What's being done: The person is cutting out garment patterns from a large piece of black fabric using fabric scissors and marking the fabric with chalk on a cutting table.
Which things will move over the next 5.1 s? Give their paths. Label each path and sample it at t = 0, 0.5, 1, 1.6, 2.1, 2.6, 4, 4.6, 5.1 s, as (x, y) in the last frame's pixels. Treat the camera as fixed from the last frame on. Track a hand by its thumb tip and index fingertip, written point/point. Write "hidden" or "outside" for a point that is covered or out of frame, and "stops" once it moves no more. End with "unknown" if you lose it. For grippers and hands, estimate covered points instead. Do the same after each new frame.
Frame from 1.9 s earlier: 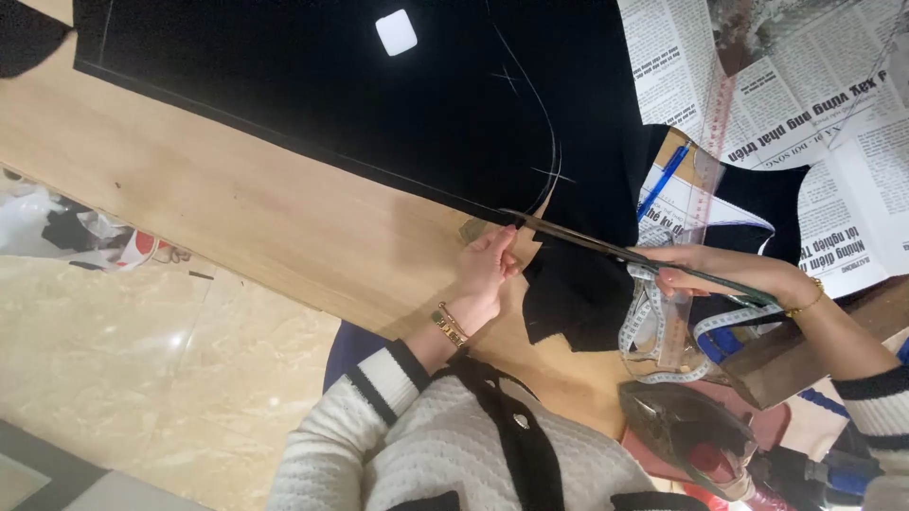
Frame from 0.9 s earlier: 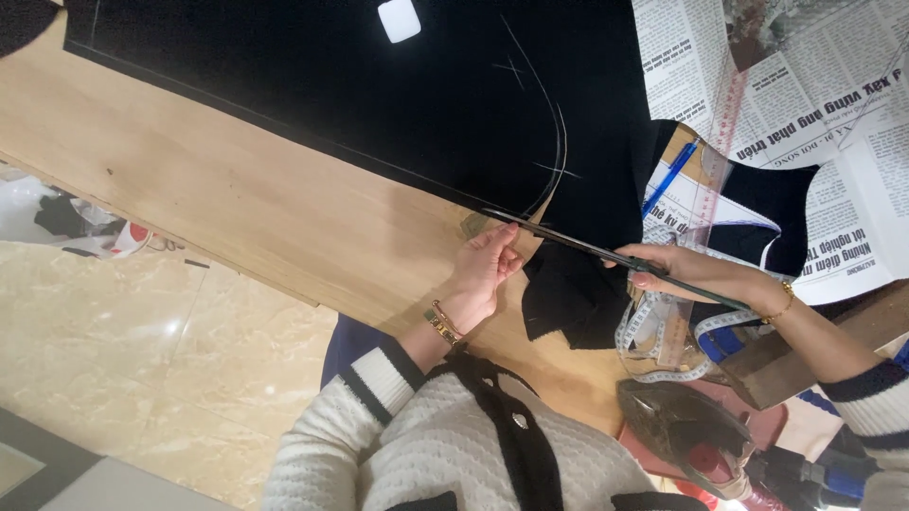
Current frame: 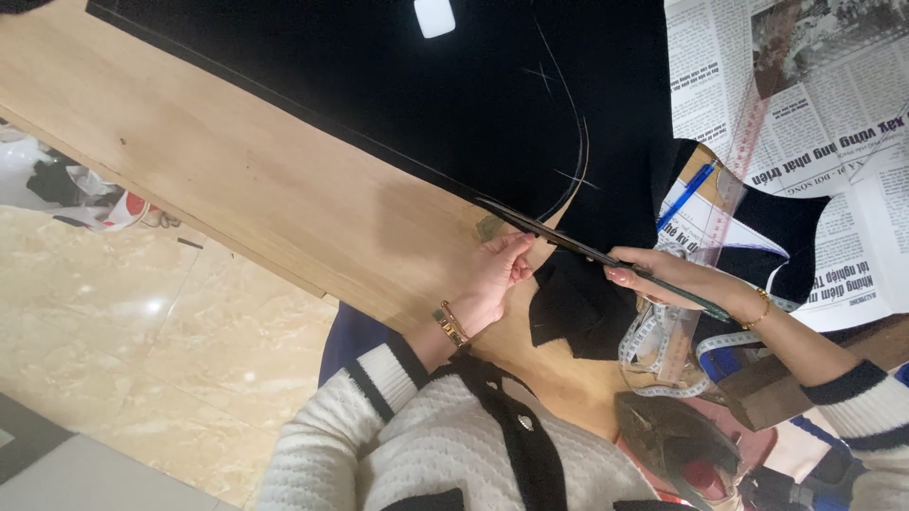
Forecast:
green-handled fabric scissors: (589, 254) (563, 238) (545, 230) (523, 221) (501, 210) (467, 193) (400, 161) (402, 161) (373, 152)
thin black fabric strip: (531, 236) (528, 232) (527, 232) (518, 233) (514, 232) (517, 232) (503, 223) (315, 157) (298, 156)
left hand: (534, 237)/(531, 240) (536, 238)/(534, 238) (534, 240)/(534, 239) (537, 245)/(536, 247) (539, 246)/(537, 249) (541, 249)/(540, 252) (550, 256)/(549, 259) (305, 129)/(292, 126) (303, 130)/(292, 135)
right hand: (605, 271)/(597, 256) (575, 248)/(573, 257) (553, 242)/(559, 252) (528, 233)/(540, 246) (505, 222)/(528, 241) (468, 204)/(497, 226) (392, 168)/(435, 195) (404, 169)/(434, 192) (364, 155)/(400, 185)

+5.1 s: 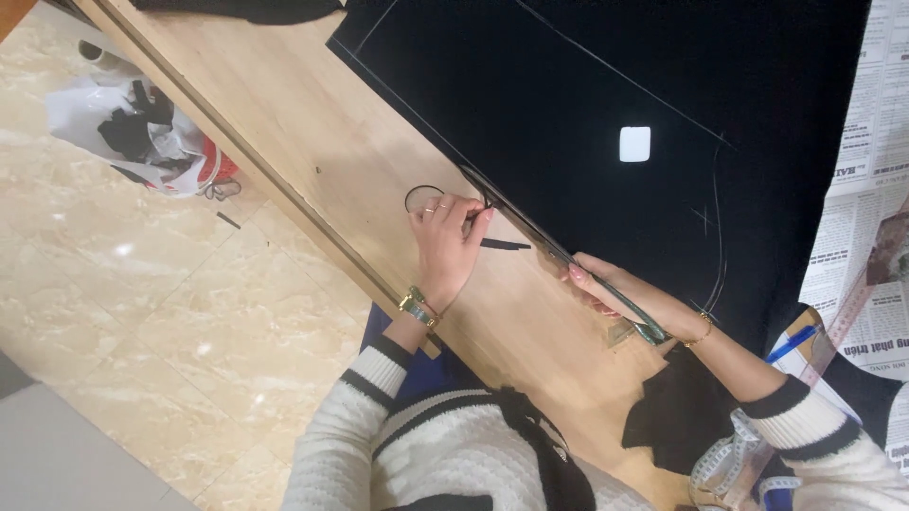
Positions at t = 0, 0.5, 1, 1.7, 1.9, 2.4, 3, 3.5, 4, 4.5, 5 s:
green-handled fabric scissors: (562, 255) (561, 251) (538, 228) (516, 202) (517, 204) (495, 186) (497, 187) (474, 166) (469, 159) (457, 153) (435, 132)
thin black fabric strip: (480, 233) (481, 230) (479, 227) (480, 220) (479, 217) (479, 217) (460, 209) stops
left hand: (494, 212)/(482, 213) (493, 213)/(481, 215) (491, 216)/(481, 218) (487, 217)/(479, 216) (487, 218)/(479, 217) (487, 216)/(477, 218) (419, 132)/(409, 134) stops
right hand: (563, 261)/(573, 288) (561, 258)/(574, 286) (536, 228)/(553, 267) (513, 201)/(531, 240) (517, 210)/(535, 244) (492, 182)/(513, 222) (493, 192)/(515, 226) (471, 165)/(489, 206) (468, 164)/(487, 201) (456, 154)/(474, 189) (430, 125)/(449, 170)

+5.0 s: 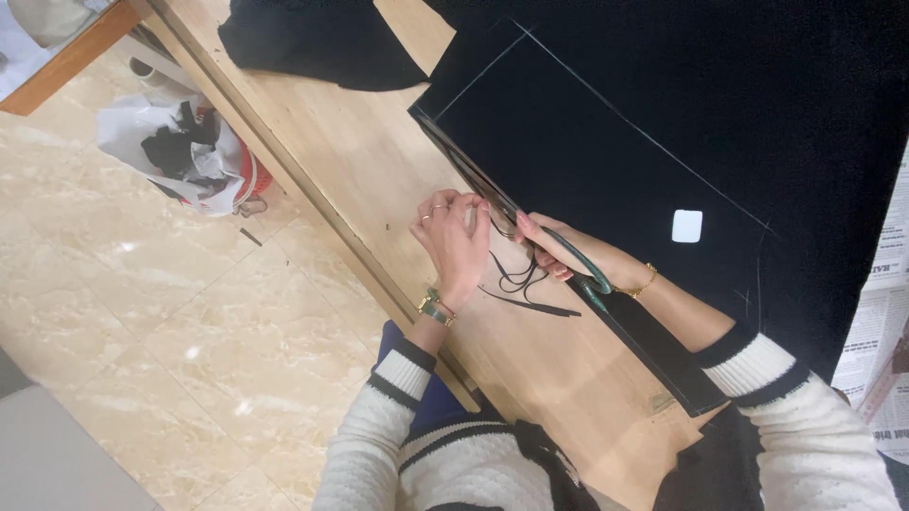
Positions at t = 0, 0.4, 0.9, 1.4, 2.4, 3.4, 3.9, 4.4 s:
green-handled fabric scissors: (514, 213) (513, 212) (499, 200) (497, 200) (491, 207) (701, 484) outside outside
thin black fabric strip: (517, 278) (517, 277) (517, 278) (517, 280) (513, 279) (621, 389) (591, 370) (604, 374)
left hand: (485, 206)/(481, 207) (485, 206)/(481, 207) (483, 207)/(478, 207) (484, 209)/(480, 208) (486, 212)/(479, 208) (618, 422)/(622, 417) (592, 395)/(607, 392) (614, 436)/(636, 416)
right hand: (514, 209)/(520, 246) (514, 213)/(521, 246) (500, 197)/(502, 232) (498, 199)/(502, 234) (491, 203)/(495, 237) outside/(661, 496) outside outside

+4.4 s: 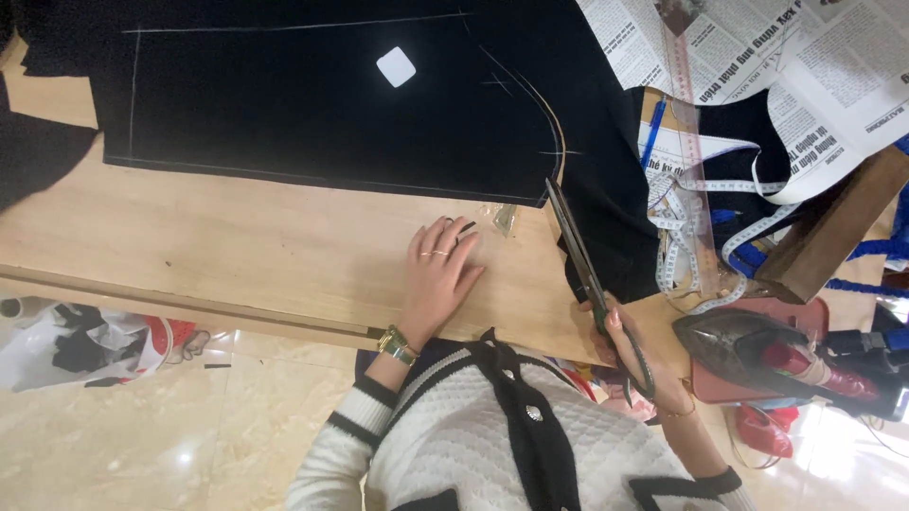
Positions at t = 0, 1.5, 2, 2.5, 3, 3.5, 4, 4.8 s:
green-handled fabric scissors: (594, 288) (674, 250) (692, 207) (660, 208) (657, 211) (656, 213) (676, 259) (512, 344)
thin black fabric strip: (464, 229) (433, 253) (433, 253) (433, 253) (433, 253) (433, 253) (433, 253) (351, 250)
left hand: (485, 266)/(484, 236) (528, 234)/(521, 207) (536, 234)/(531, 208) (537, 234)/(529, 208) (537, 234)/(528, 209) (537, 234)/(528, 209) (532, 230)/(524, 208) (328, 269)/(325, 259)
right hand: (609, 307)/(575, 321) (703, 252)/(665, 282) (722, 218)/(702, 240) (697, 216)/(652, 221) (684, 219)/(650, 214) (675, 225)/(649, 210) (706, 275)/(666, 257) (539, 366)/(515, 355)

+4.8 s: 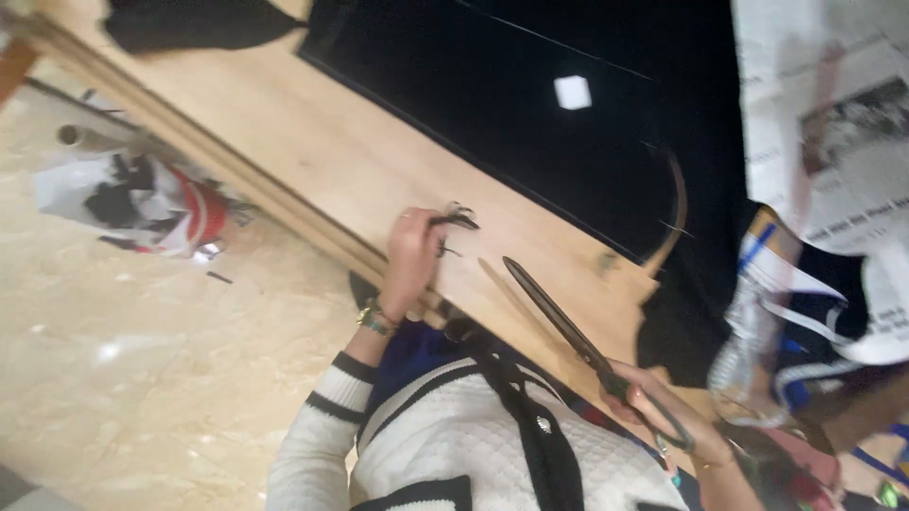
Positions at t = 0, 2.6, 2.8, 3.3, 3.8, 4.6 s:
green-handled fabric scissors: (599, 363) (741, 248) (752, 177) (736, 118) (725, 106) (714, 85)
left hand: (435, 227)/(436, 218) (653, 135)/(647, 85) (656, 135)/(645, 83) (660, 136)/(646, 83) stops
right hand: (629, 392)/(592, 376) (769, 268)/(721, 299) (772, 194)/(742, 220) (768, 132)/(728, 125) (755, 124)/(719, 109) (742, 99)/(705, 87)

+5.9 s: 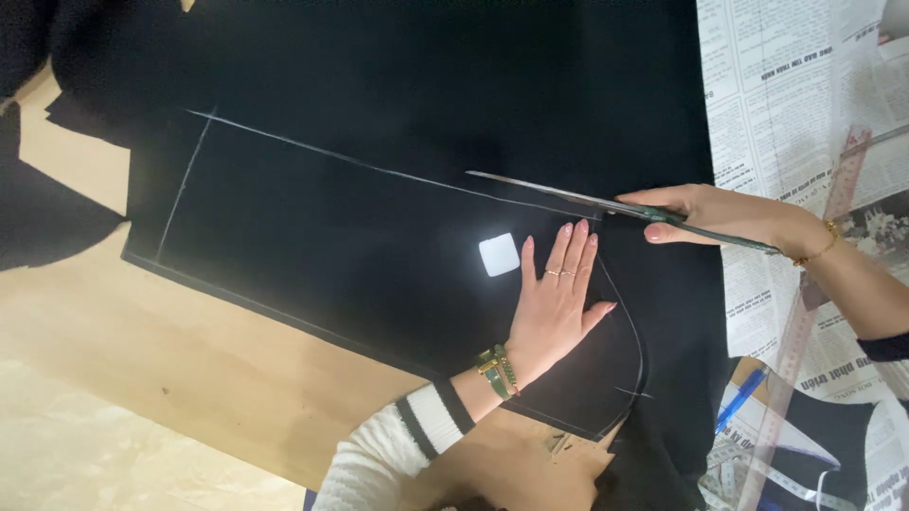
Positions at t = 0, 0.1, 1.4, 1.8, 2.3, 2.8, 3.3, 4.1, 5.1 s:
green-handled fabric scissors: (619, 207) (620, 209) (554, 191) (733, 278) (725, 455) (718, 366) (632, 251) (556, 193) (513, 177)
left hand: (618, 304)/(596, 236) (617, 304)/(596, 236) (619, 305)/(596, 235) (620, 309)/(601, 242) (607, 234)/(618, 206) (572, 271)/(573, 260) (561, 301)/(562, 289) (552, 293)/(560, 260) (554, 295)/(559, 264)
right hand: (645, 239)/(609, 204) (643, 238)/(607, 208) (572, 223)/(547, 192) (750, 310)/(731, 288) (752, 503)/(692, 429) (746, 418)/(689, 385) (662, 289)/(618, 241) (581, 226)/(542, 191) (528, 209)/(510, 168)

